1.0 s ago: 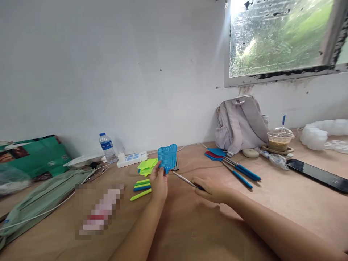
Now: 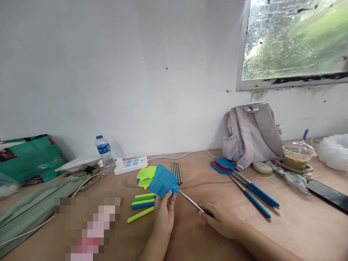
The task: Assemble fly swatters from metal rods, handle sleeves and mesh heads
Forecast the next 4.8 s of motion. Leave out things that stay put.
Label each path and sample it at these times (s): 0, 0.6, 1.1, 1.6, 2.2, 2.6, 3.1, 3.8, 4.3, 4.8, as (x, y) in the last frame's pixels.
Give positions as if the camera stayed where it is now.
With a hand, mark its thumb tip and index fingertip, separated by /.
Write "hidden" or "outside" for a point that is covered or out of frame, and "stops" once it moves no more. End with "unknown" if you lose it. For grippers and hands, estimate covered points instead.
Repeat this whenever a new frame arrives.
blue mesh swatter head: (164, 181) (167, 183) (165, 183) (166, 186) (164, 189) (169, 190) (172, 188) (170, 192) (169, 188) (169, 183)
metal rod with blue handle: (200, 209) (200, 215) (201, 213) (202, 213) (204, 213) (202, 209) (207, 207) (213, 213) (206, 215) (206, 209)
left hand: (170, 192)/(164, 187) (172, 195)/(165, 190) (170, 195)/(164, 187) (169, 198)/(166, 191) (168, 192)/(166, 188) (173, 195)/(171, 191) (176, 195)/(173, 191) (183, 197)/(176, 192) (183, 197)/(179, 197) (187, 199)/(183, 198)

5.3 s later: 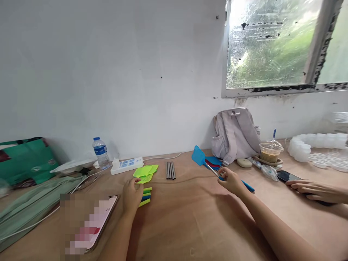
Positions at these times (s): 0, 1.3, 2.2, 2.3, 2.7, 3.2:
blue mesh swatter head: (198, 156) (212, 161) stops
metal rod with blue handle: (217, 174) (231, 180) hidden hidden hidden hidden
lime handle sleeve: (147, 189) (147, 189) (147, 189) (147, 189) (146, 187) (151, 182)
left hand: (140, 184)/(140, 182) (143, 192)/(147, 188) (144, 192)/(148, 190) (143, 193)/(148, 190) (145, 189)/(149, 185) (153, 184)/(152, 180)
right hand: (218, 179)/(218, 176) (229, 180)/(227, 179) (185, 196)/(181, 191) (181, 189)/(178, 183) (177, 182)/(175, 179) (187, 179)/(187, 179)

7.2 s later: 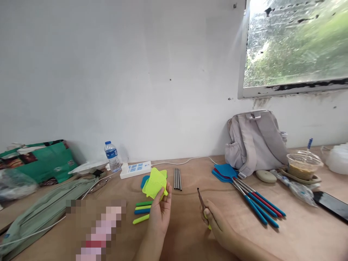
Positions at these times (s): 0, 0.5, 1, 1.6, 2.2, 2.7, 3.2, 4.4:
bare metal rod: (202, 202) (195, 206) (192, 210) (193, 209) (196, 209) (196, 210) (195, 209) (246, 182)
lime handle sleeve: (209, 225) hidden hidden hidden (211, 221) (213, 222) (212, 223) (260, 191)
lime mesh swatter head: (156, 183) (166, 193) (168, 191) (167, 192) (169, 191) (170, 189) (170, 189) (226, 170)
left hand: (164, 191)/(162, 185) (177, 195)/(171, 192) (178, 196)/(171, 190) (178, 196)/(170, 189) (183, 197)/(177, 193) (185, 197)/(180, 193) (186, 197)/(182, 194) (151, 200)/(154, 197)
right hand: (205, 210)/(204, 220) (204, 211)/(203, 214) (203, 215)/(203, 220) (205, 214)/(204, 218) (204, 213)/(203, 215) (204, 212)/(203, 215) (203, 213)/(202, 217) (257, 189)/(254, 187)

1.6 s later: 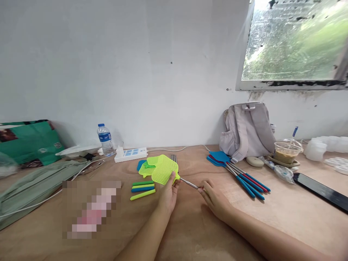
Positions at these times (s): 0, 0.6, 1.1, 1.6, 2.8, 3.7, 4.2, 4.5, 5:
bare metal rod: (190, 184) (193, 184) (193, 184) (192, 184) (237, 165) stops
lime handle sleeve: hidden (207, 192) (209, 192) (208, 193) (250, 170) (259, 180) stops
lime mesh swatter head: (165, 170) (166, 169) (168, 167) (168, 167) (219, 155) stops
lime handle sleeve: (143, 194) (143, 194) (143, 194) (143, 194) (143, 194) (143, 194) (143, 194) (143, 194) (150, 196)
left hand: (175, 173)/(167, 169) (180, 175)/(174, 172) (182, 174)/(177, 171) (184, 174)/(179, 173) (147, 179)/(151, 177) (145, 187)/(149, 178) (146, 185)/(149, 183) (146, 198)/(150, 194) (145, 202)/(150, 198)
right hand: (200, 189)/(199, 193) (199, 188)/(199, 191) (200, 188)/(198, 190) (198, 188)/(198, 192) (246, 171)/(244, 170) (234, 176)/(229, 175) (198, 196)/(193, 195) (180, 181)/(177, 172) (178, 174)/(177, 171)

